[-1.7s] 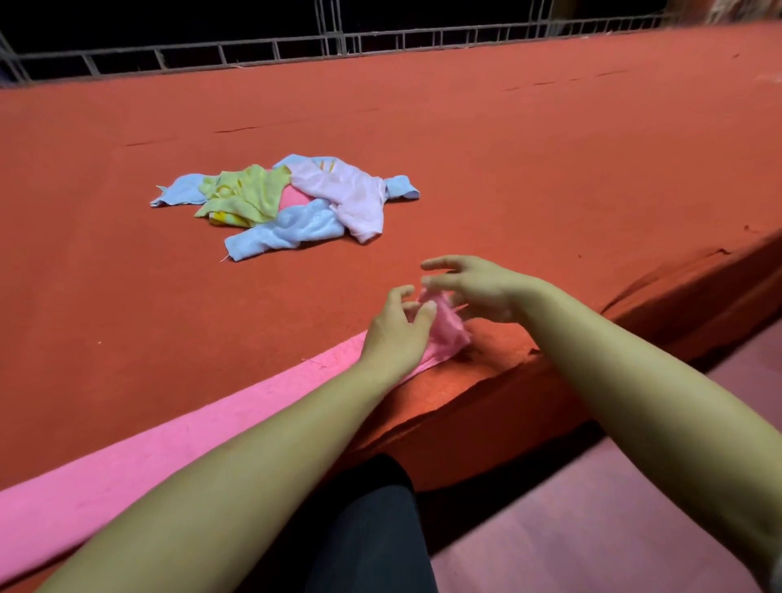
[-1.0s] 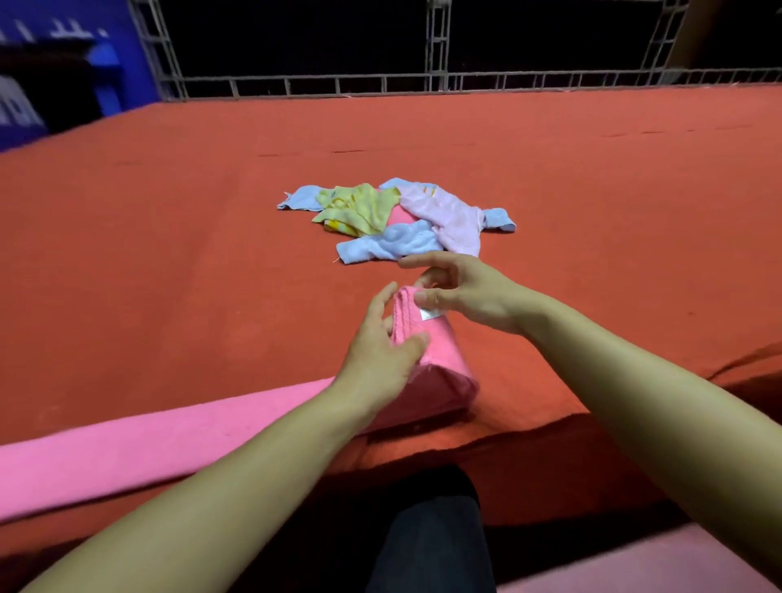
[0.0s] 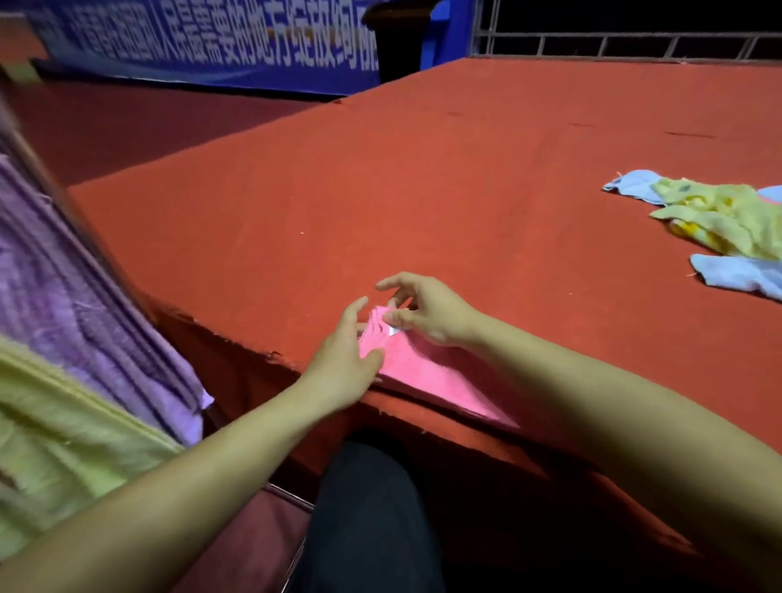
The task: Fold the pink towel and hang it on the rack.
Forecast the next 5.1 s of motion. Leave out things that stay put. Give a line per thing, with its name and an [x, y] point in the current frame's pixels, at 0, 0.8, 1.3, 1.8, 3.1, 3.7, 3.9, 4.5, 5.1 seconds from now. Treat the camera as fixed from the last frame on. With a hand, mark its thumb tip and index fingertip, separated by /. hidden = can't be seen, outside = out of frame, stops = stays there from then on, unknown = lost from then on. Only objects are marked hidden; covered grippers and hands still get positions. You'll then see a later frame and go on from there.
pink towel: [446, 377] [488, 386] [489, 385] [484, 380] [506, 360] outside hidden hidden hidden
left hand: [378, 350]/[367, 294] [428, 364]/[435, 327] [547, 401]/[553, 355] [630, 400]/[635, 368] [533, 270]/[535, 199] unknown
right hand: [386, 317]/[378, 288] [508, 409]/[503, 361] [588, 420]/[590, 373] [706, 409]/[692, 363] [571, 256]/[537, 197] unknown

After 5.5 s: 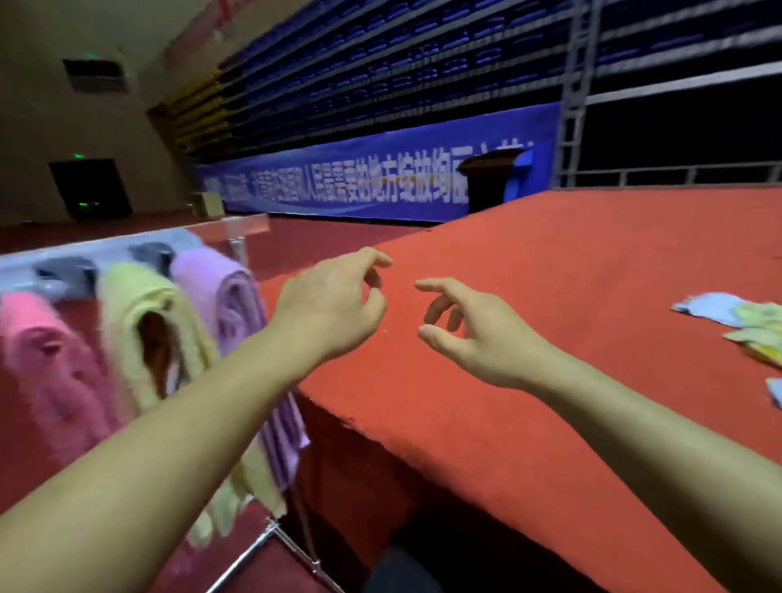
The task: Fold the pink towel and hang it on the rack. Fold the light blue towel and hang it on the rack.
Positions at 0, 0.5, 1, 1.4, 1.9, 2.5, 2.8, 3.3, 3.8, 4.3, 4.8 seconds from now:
light blue towel: [775, 391] [775, 391] outside outside [709, 366] [621, 364] [614, 369] [606, 378] [636, 400] [632, 428] [591, 444]
left hand: [376, 288]/[390, 257] [689, 380]/[699, 354] [698, 408]/[705, 385] [702, 402]/[707, 381] [614, 387]/[616, 363] [550, 399]/[553, 366] [545, 382]/[538, 355] [540, 377]/[530, 352] [531, 386]/[511, 360] [545, 433]/[538, 400] [499, 397]/[502, 367]
right hand: [418, 332]/[412, 285] [749, 422]/[751, 397] outside [779, 411]/outside [629, 410]/[663, 383] [616, 418]/[622, 381] [615, 418]/[622, 384] [609, 410]/[620, 374] [586, 435]/[590, 399] [560, 468]/[562, 431] [551, 418]/[558, 365]

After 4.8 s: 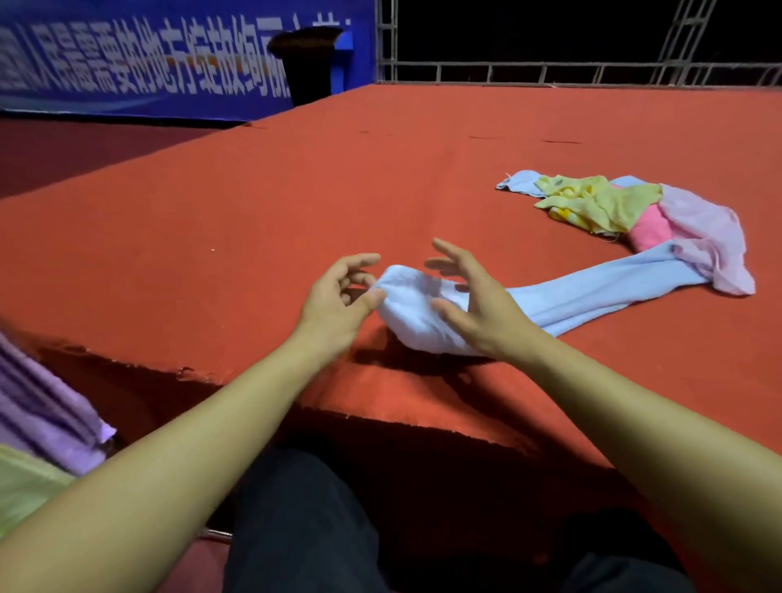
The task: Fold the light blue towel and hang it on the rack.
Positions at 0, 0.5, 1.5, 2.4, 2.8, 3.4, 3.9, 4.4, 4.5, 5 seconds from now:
light blue towel: [550, 306] [455, 276] [483, 308] [413, 308] [404, 312] [451, 280] [462, 289] [440, 304] [445, 304] [415, 293]
left hand: [378, 295]/[376, 260] [332, 192]/[326, 125] [383, 313]/[358, 265] [315, 296]/[292, 256] [307, 302]/[292, 260] [329, 324]/[293, 287] [313, 338]/[311, 292] [238, 354]/[252, 311] [243, 344]/[263, 306] [488, 301]/[505, 273]
right hand: [434, 303]/[434, 246] [441, 192]/[436, 127] [393, 212]/[404, 167] [375, 214]/[385, 194] [352, 240]/[352, 219] [358, 277]/[354, 244] [382, 336]/[371, 298] [344, 366]/[320, 331] [349, 379]/[328, 336] [583, 311]/[570, 285]

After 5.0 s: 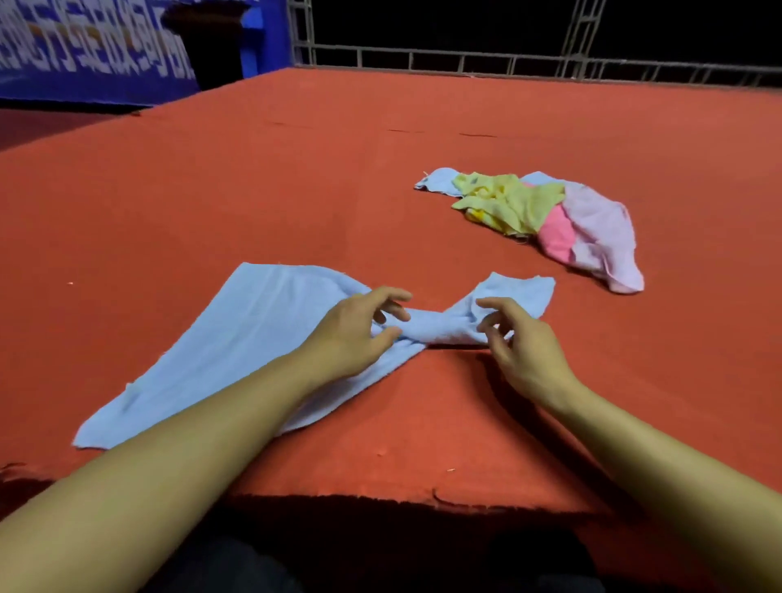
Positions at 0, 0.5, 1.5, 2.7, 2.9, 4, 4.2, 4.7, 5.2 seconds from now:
light blue towel: [312, 330] [309, 319] [426, 329] [456, 360] [463, 363] [413, 340] [420, 338] [450, 321] [482, 371]
left hand: [394, 331]/[410, 298] [483, 314]/[482, 279] [516, 265]/[519, 222] [513, 260]/[511, 236] [494, 248]/[497, 227] [617, 379]/[629, 358] [624, 367]/[635, 350] [568, 322]/[583, 307] [574, 281]/[571, 269]
right hand: [491, 331]/[477, 305] [501, 296]/[500, 256] [605, 302]/[602, 250] [593, 270]/[587, 249] [586, 266]/[589, 248] [647, 388]/[659, 350] [674, 393]/[682, 360] [657, 437]/[666, 399] [658, 445]/[670, 393]

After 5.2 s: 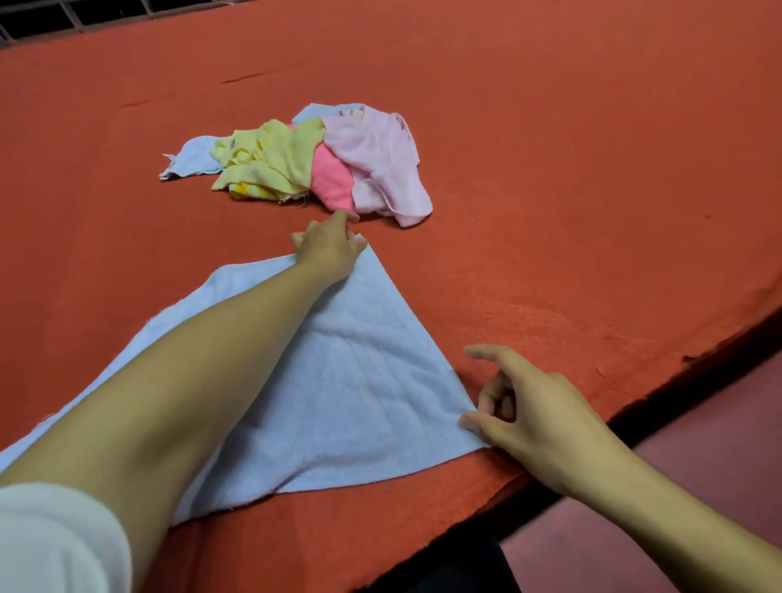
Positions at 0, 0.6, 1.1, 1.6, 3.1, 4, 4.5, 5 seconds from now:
light blue towel: [287, 397] [318, 388] [280, 429] [148, 487] outside [98, 501] stops
left hand: [360, 233]/[355, 219] [380, 215]/[374, 201] [340, 225]/[331, 203] outside outside outside outside outside
right hand: [460, 416]/[454, 349] [512, 375]/[509, 300] [478, 395]/[469, 332] [156, 510]/[128, 472] outside outside outside outside

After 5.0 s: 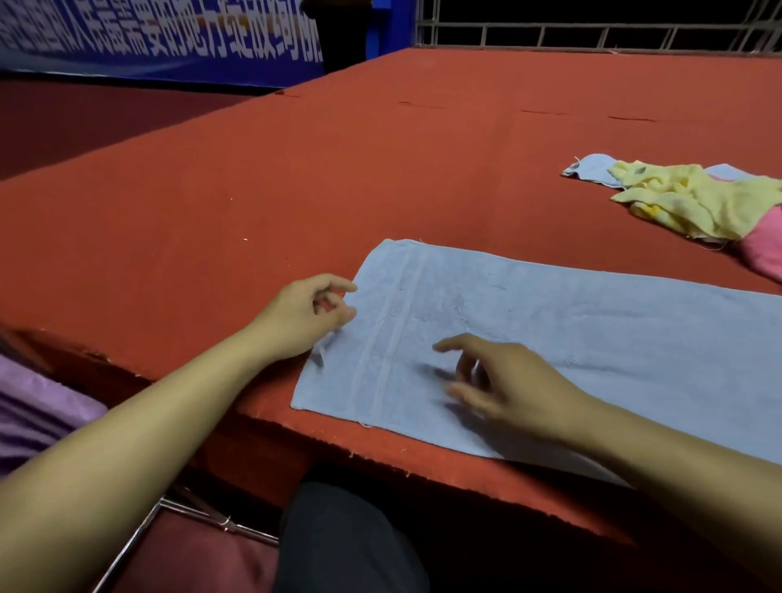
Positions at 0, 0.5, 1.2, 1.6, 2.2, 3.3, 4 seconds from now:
light blue towel: [562, 361] [528, 377] [561, 374] [595, 401] [597, 422] [611, 417] [603, 409]
left hand: [351, 310]/[357, 290] [389, 238]/[398, 225] [363, 231]/[365, 197] [311, 355]/[316, 315] [311, 411]/[316, 367] [594, 377]/[618, 361] [754, 405]/[778, 395]
right hand: [448, 386]/[432, 348] [490, 252]/[486, 232] [502, 269]/[501, 229] [497, 390]/[481, 336] [486, 469]/[470, 416] [746, 414]/[740, 382] outside

